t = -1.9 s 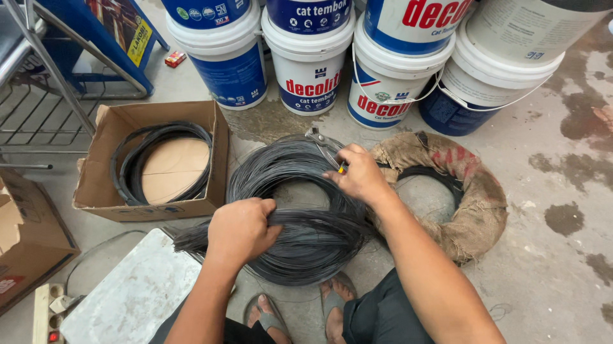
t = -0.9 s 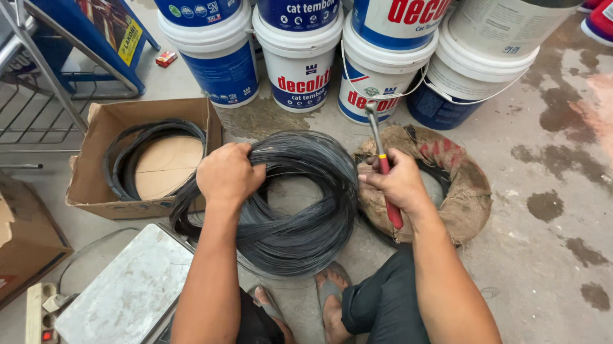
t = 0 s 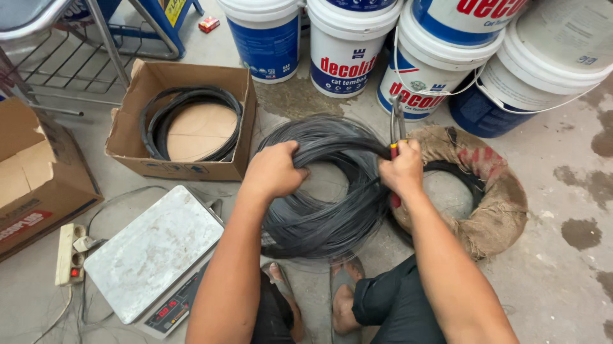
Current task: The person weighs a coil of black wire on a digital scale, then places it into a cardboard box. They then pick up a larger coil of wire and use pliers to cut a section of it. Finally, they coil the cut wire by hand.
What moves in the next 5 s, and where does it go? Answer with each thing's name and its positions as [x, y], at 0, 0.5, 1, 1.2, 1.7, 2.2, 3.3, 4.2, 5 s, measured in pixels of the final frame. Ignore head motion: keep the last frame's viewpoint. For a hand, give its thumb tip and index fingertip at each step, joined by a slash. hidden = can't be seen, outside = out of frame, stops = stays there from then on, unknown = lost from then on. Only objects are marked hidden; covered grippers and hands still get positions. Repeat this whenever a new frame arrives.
red-handled pliers: [395, 145] [395, 139] [406, 136] [408, 137] [342, 180] [350, 175] [346, 134] [405, 170] [378, 167]
small bundle of black wire: [328, 196] [323, 187] [335, 183] [336, 176] [332, 174] [339, 171] [335, 151] [325, 159] [312, 160]
left hand: [306, 172]/[297, 159] [279, 150]/[266, 152] [313, 127]/[303, 130] [314, 115]/[317, 124] [316, 104]/[315, 112] [323, 107]/[324, 112] [370, 193]/[364, 187] [307, 149]/[324, 154] [301, 139]/[298, 164]
right hand: [384, 161]/[394, 157] [387, 155]/[392, 153] [386, 150]/[404, 147] [382, 147]/[394, 136] [312, 204]/[333, 183] [330, 196]/[339, 185] [320, 144]/[328, 141] [397, 172]/[403, 169] [366, 173]/[380, 162]

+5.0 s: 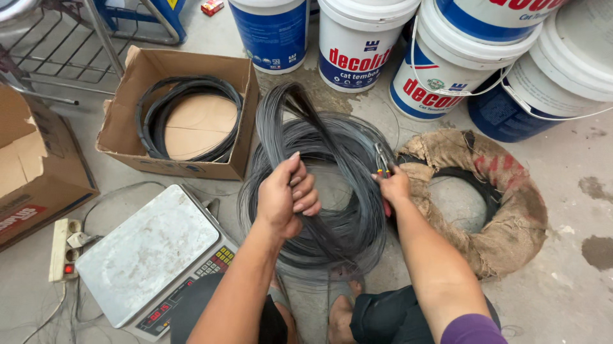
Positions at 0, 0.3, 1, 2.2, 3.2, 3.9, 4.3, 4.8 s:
red-handled pliers: [383, 172] [389, 210] stops
small bundle of black wire: [308, 177] [308, 172] [314, 162] [334, 142] [333, 143] [337, 152] [360, 127] [358, 139]
left hand: [298, 153]/[293, 181] [303, 134]/[297, 163] [325, 138]/[326, 160] [323, 297]/[317, 273] [303, 239]/[303, 239] [315, 159]/[291, 119] [292, 172]/[254, 169] [280, 167]/[272, 166]
right hand: [371, 177]/[386, 166] [417, 145]/[417, 139] [325, 188]/[330, 199] [344, 162]/[348, 175] [349, 168]/[355, 182] [348, 179]/[352, 184] [385, 136]/[390, 149] [390, 152]/[394, 169]

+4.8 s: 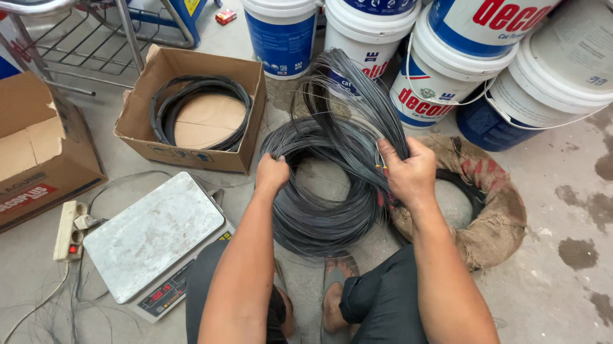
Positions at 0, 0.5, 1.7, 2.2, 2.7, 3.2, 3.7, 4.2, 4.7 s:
small bundle of black wire: [356, 124] [354, 127] [382, 110] [343, 135] [375, 112] [347, 147] [331, 144] [333, 163] [342, 151]
left hand: [282, 155]/[274, 156] [287, 126]/[287, 137] [281, 148]/[270, 151] [304, 126]/[287, 135] [281, 180]/[251, 181] [342, 171]/[351, 118] [316, 148]/[310, 141] [325, 151]/[308, 153] [298, 137]/[288, 144]
right hand: [383, 136]/[387, 151] [389, 145]/[393, 156] [413, 128]/[417, 143] [372, 146]/[377, 157] [401, 135]/[405, 149] [355, 174]/[366, 166] [369, 182]/[410, 135] [369, 183]/[390, 145] [378, 153]/[393, 145]

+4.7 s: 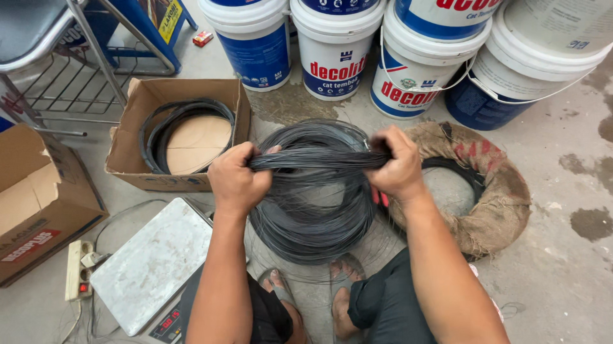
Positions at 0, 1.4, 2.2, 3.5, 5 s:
small bundle of black wire: [316, 162] [298, 181] [322, 177] [324, 187] [296, 187]
left hand: [269, 156]/[259, 165] [304, 171]/[292, 168] [306, 192]/[291, 192] [287, 149]/[294, 115] [311, 161]/[316, 151]
right hand: [355, 158]/[368, 149] [348, 160]/[365, 158] [362, 134]/[354, 136] [369, 168]/[369, 156] [356, 181]/[361, 158]

